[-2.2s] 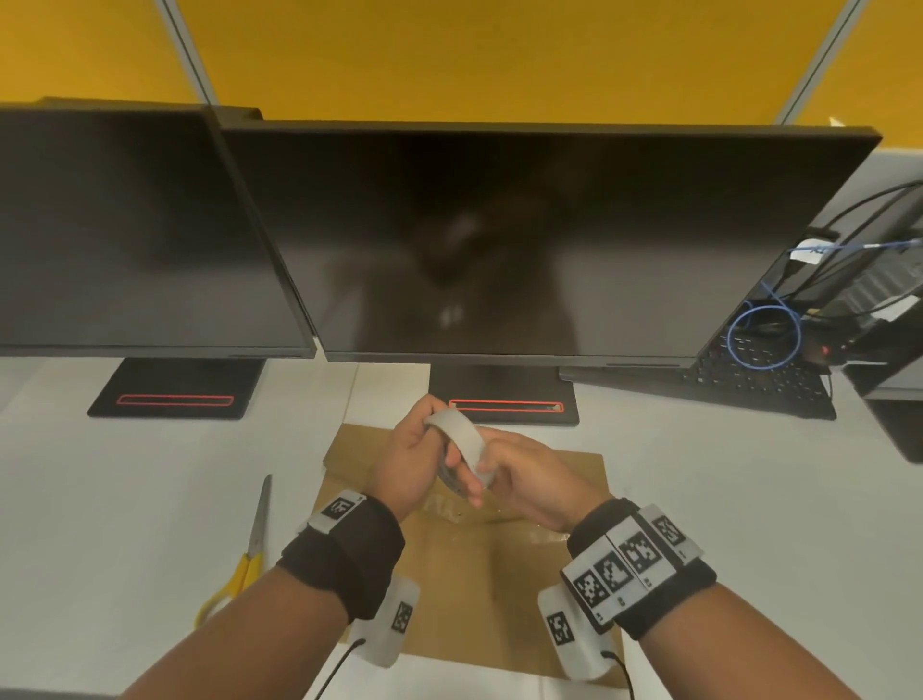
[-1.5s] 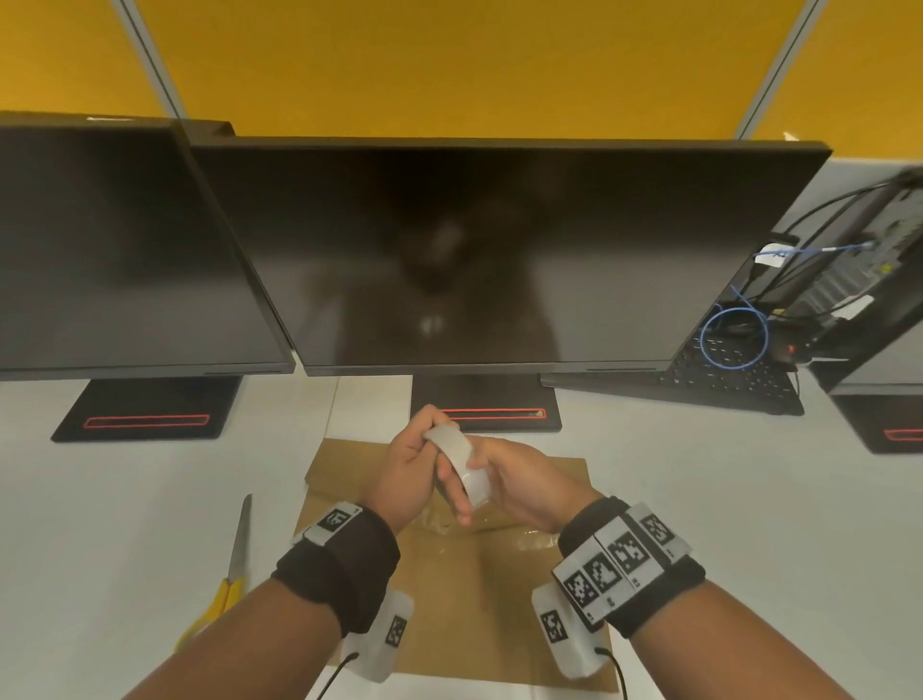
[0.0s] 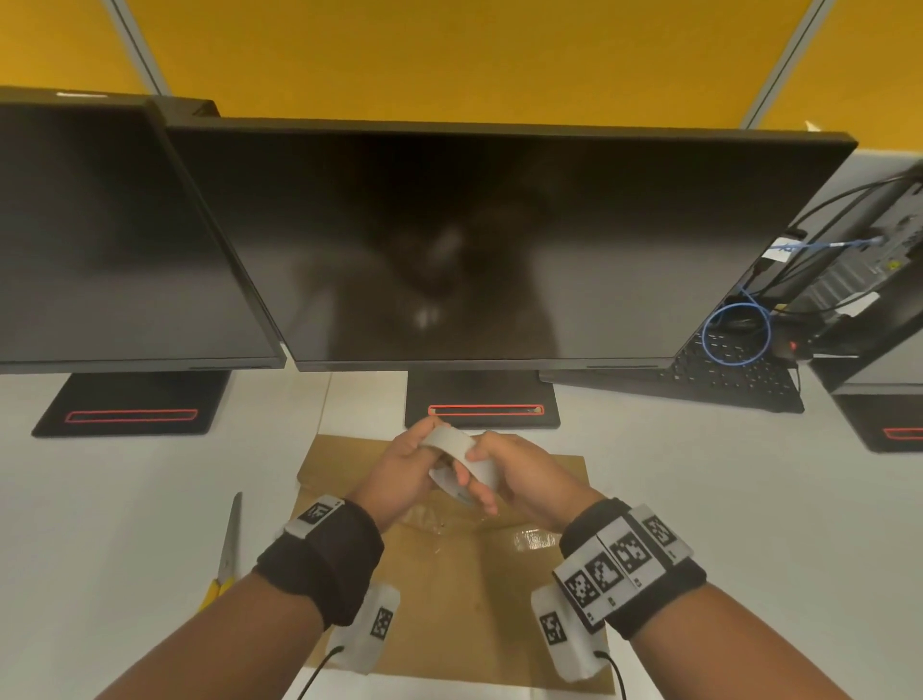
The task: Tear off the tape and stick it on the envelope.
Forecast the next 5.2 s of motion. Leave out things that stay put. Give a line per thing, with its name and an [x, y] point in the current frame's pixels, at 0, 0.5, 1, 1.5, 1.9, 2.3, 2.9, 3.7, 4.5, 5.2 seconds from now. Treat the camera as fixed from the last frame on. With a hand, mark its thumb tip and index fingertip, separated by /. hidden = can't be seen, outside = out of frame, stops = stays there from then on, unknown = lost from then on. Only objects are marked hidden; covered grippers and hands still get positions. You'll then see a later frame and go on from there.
roll of clear tape: [460, 462] [461, 477] [470, 489] [469, 461] [472, 466] [468, 466] [464, 471] [461, 464] [458, 469] [455, 482]
left hand: [448, 437]/[461, 451] [436, 457]/[457, 461] [444, 471]/[466, 471] [447, 446]/[461, 438] [443, 446]/[460, 414] [443, 449]/[458, 422] [443, 453]/[458, 426] [443, 438]/[459, 404] [430, 534]/[404, 462] [429, 534]/[403, 463]
right hand: [469, 449]/[457, 483] [466, 454]/[461, 504] [465, 466]/[462, 517] [483, 452]/[477, 500] [472, 448]/[466, 489] [473, 467]/[465, 487] [474, 481]/[470, 492] [461, 449]/[465, 481] [470, 455]/[471, 489] [468, 475]/[469, 507]

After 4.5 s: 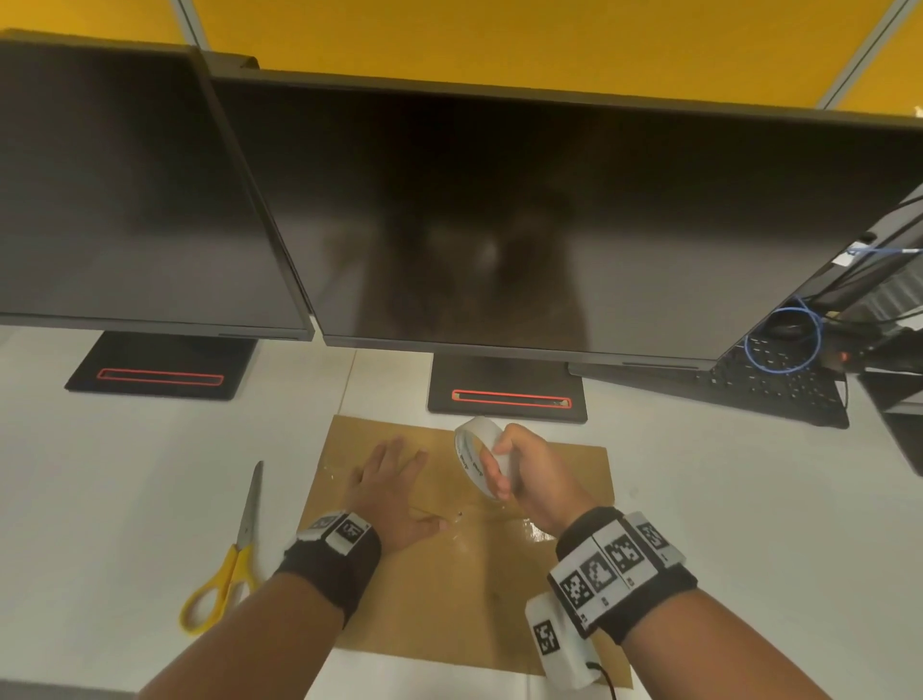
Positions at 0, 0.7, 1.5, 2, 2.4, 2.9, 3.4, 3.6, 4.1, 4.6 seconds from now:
roll of clear tape: [485, 458] [481, 471] [477, 477] [489, 463] [494, 443] [488, 467] [495, 483] stops
left hand: [448, 519]/[425, 445] [447, 519]/[424, 445] [446, 518]/[424, 445] [447, 459]/[448, 443] [483, 441]/[489, 433] [484, 460]/[500, 479] [487, 482]/[508, 503] [494, 482]/[520, 497] [500, 473]/[522, 487] [492, 469]/[523, 479]
right hand: [497, 445]/[497, 479] [495, 465]/[495, 498] [490, 470]/[487, 500] [489, 456]/[467, 463] [473, 463]/[461, 455] [492, 433]/[489, 459] [501, 446]/[491, 481] [510, 445]/[499, 481] [511, 441]/[505, 476] [513, 434]/[519, 481]

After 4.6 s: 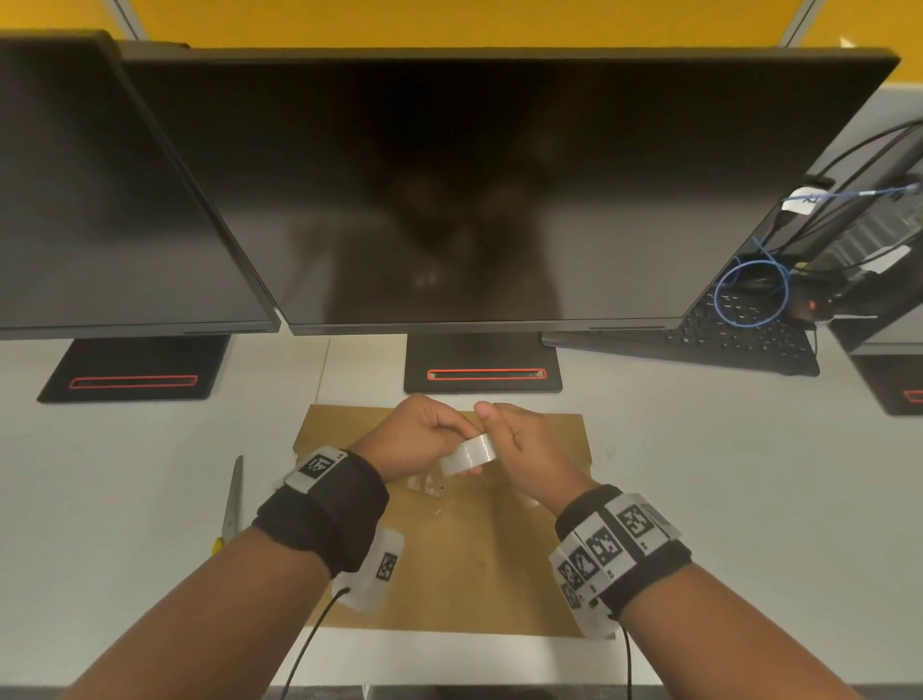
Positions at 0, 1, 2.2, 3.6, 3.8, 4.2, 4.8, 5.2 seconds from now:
roll of clear tape: [469, 452] [486, 424] [485, 416] [465, 431] [447, 438] [457, 453] [428, 484] [449, 486]
left hand: [462, 441]/[491, 448] [472, 410]/[471, 417] [460, 390]/[443, 391] [466, 422]/[455, 361] [455, 405]/[463, 385] [467, 432]/[457, 395] [453, 436]/[451, 445] [463, 451]/[458, 439]
right hand: [479, 404]/[488, 449] [496, 383]/[495, 419] [504, 368]/[521, 415] [469, 394]/[463, 398] [465, 394]/[460, 401] [459, 372]/[454, 376] [477, 379]/[472, 387] [456, 379]/[453, 387]

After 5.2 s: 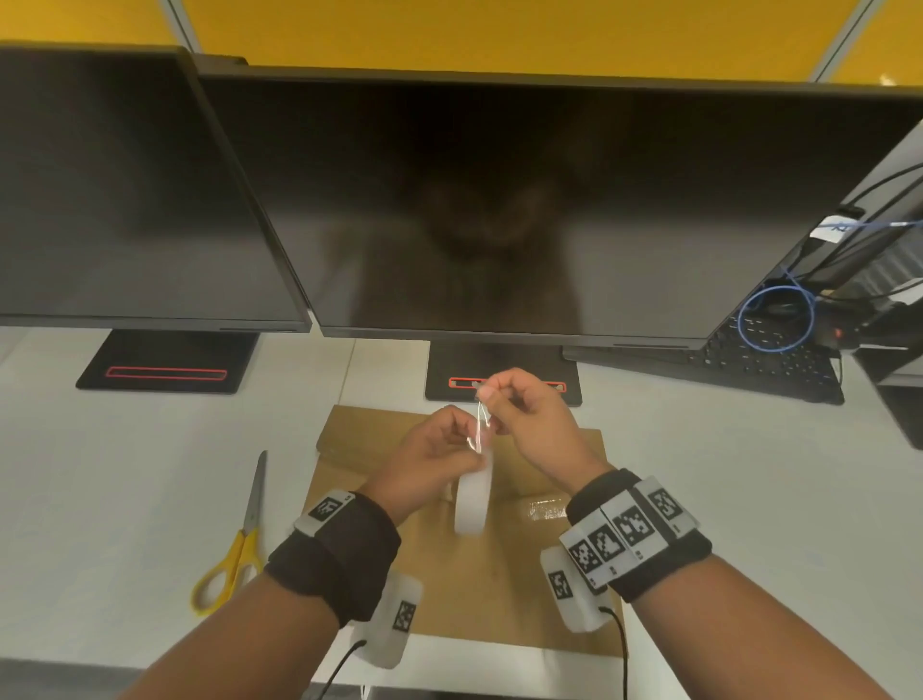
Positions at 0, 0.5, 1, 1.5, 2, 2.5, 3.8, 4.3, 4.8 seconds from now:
roll of clear tape: [472, 492] [453, 455] [466, 447] [470, 452] [468, 452] [452, 467] [438, 487] [460, 499] [458, 500]
left hand: [487, 458]/[482, 446] [435, 393]/[431, 400] [407, 399]/[417, 406] [401, 404]/[409, 414] [381, 409]/[381, 406] [355, 427]/[368, 436] [324, 460]/[330, 455] [315, 467]/[328, 459] [319, 458]/[324, 459]
right hand: [483, 387]/[480, 395] [449, 464]/[454, 437] [463, 452]/[472, 477] [465, 450]/[478, 478] [463, 450]/[476, 475] [443, 447]/[460, 472] [411, 462]/[439, 483] [424, 478]/[444, 494] [417, 471]/[445, 492]

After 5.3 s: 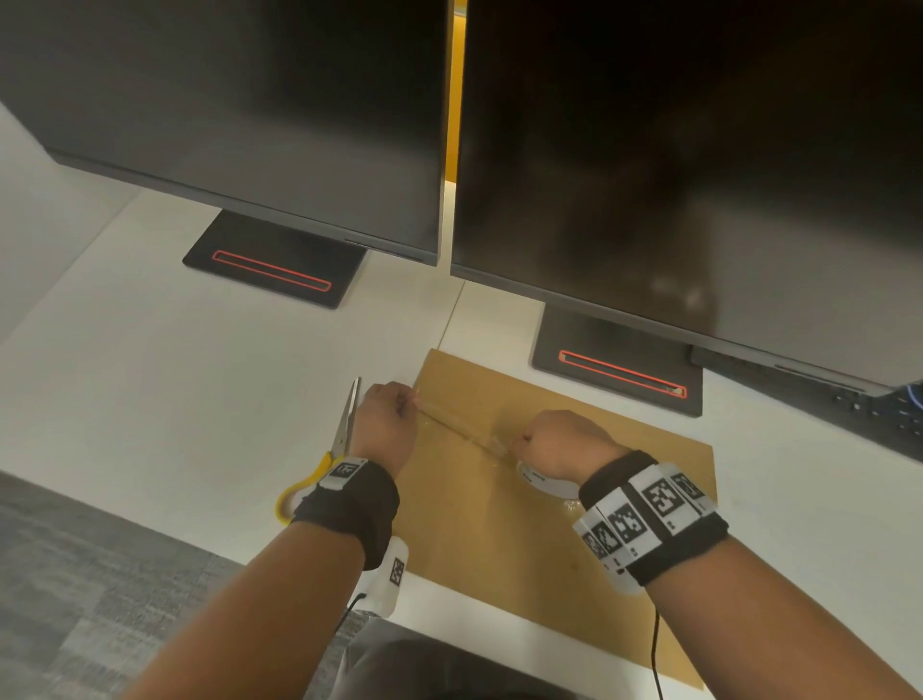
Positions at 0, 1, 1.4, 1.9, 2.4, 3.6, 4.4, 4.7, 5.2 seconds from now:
roll of clear tape: [551, 478] [546, 473] [547, 476] [553, 478] [571, 494] [585, 510] [591, 518] [597, 522] [598, 525]
left hand: [406, 398]/[413, 397] [408, 401]/[413, 402] [408, 397]/[413, 402] [424, 408]/[426, 401] [463, 416]/[429, 393] [486, 428]/[457, 408] [523, 457]/[468, 413] [522, 456]/[495, 429] [540, 471]/[505, 439]
right hand: [516, 438]/[535, 463] [521, 440]/[534, 458] [517, 443]/[538, 461] [520, 441]/[543, 475] [550, 461]/[558, 487] [559, 475]/[580, 499] [561, 486]/[584, 512] [577, 488]/[589, 506] [562, 486]/[592, 506]

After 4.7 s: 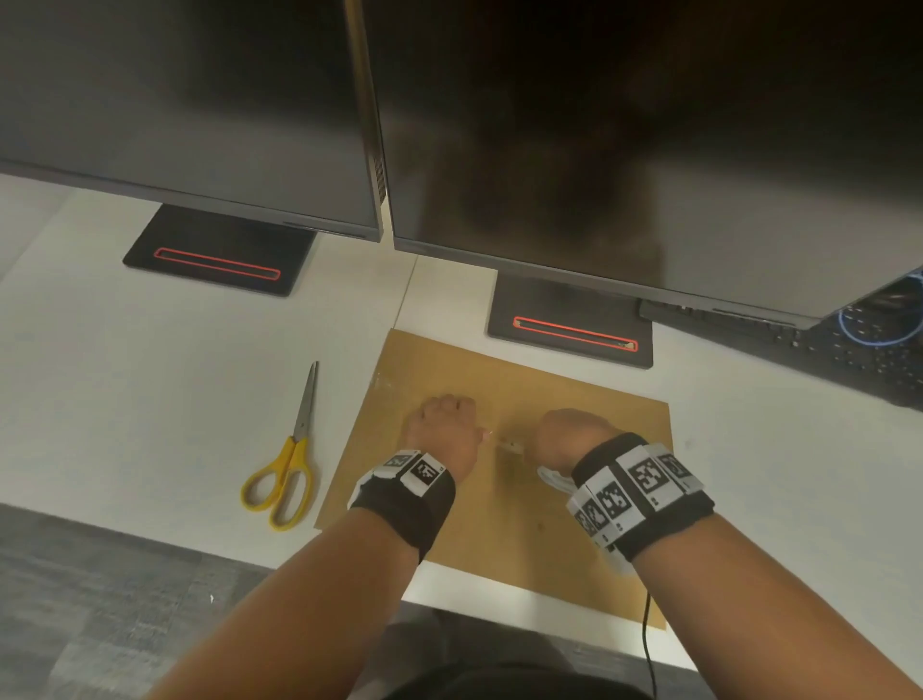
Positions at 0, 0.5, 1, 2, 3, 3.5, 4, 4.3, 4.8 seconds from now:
left hand: [484, 421]/[457, 400] [501, 434]/[467, 408] [501, 433]/[466, 419] [377, 390]/[375, 375] [504, 438]/[451, 402] [513, 443]/[446, 397] [483, 430]/[448, 405] [387, 416]/[384, 388] [303, 432]/[302, 405]
right hand: [536, 445]/[550, 461] [522, 445]/[553, 460] [526, 442]/[552, 474] [520, 444]/[543, 456] [534, 447]/[543, 456] [526, 443]/[540, 448] [533, 443]/[549, 468] [525, 438]/[544, 465] [519, 435]/[541, 471]

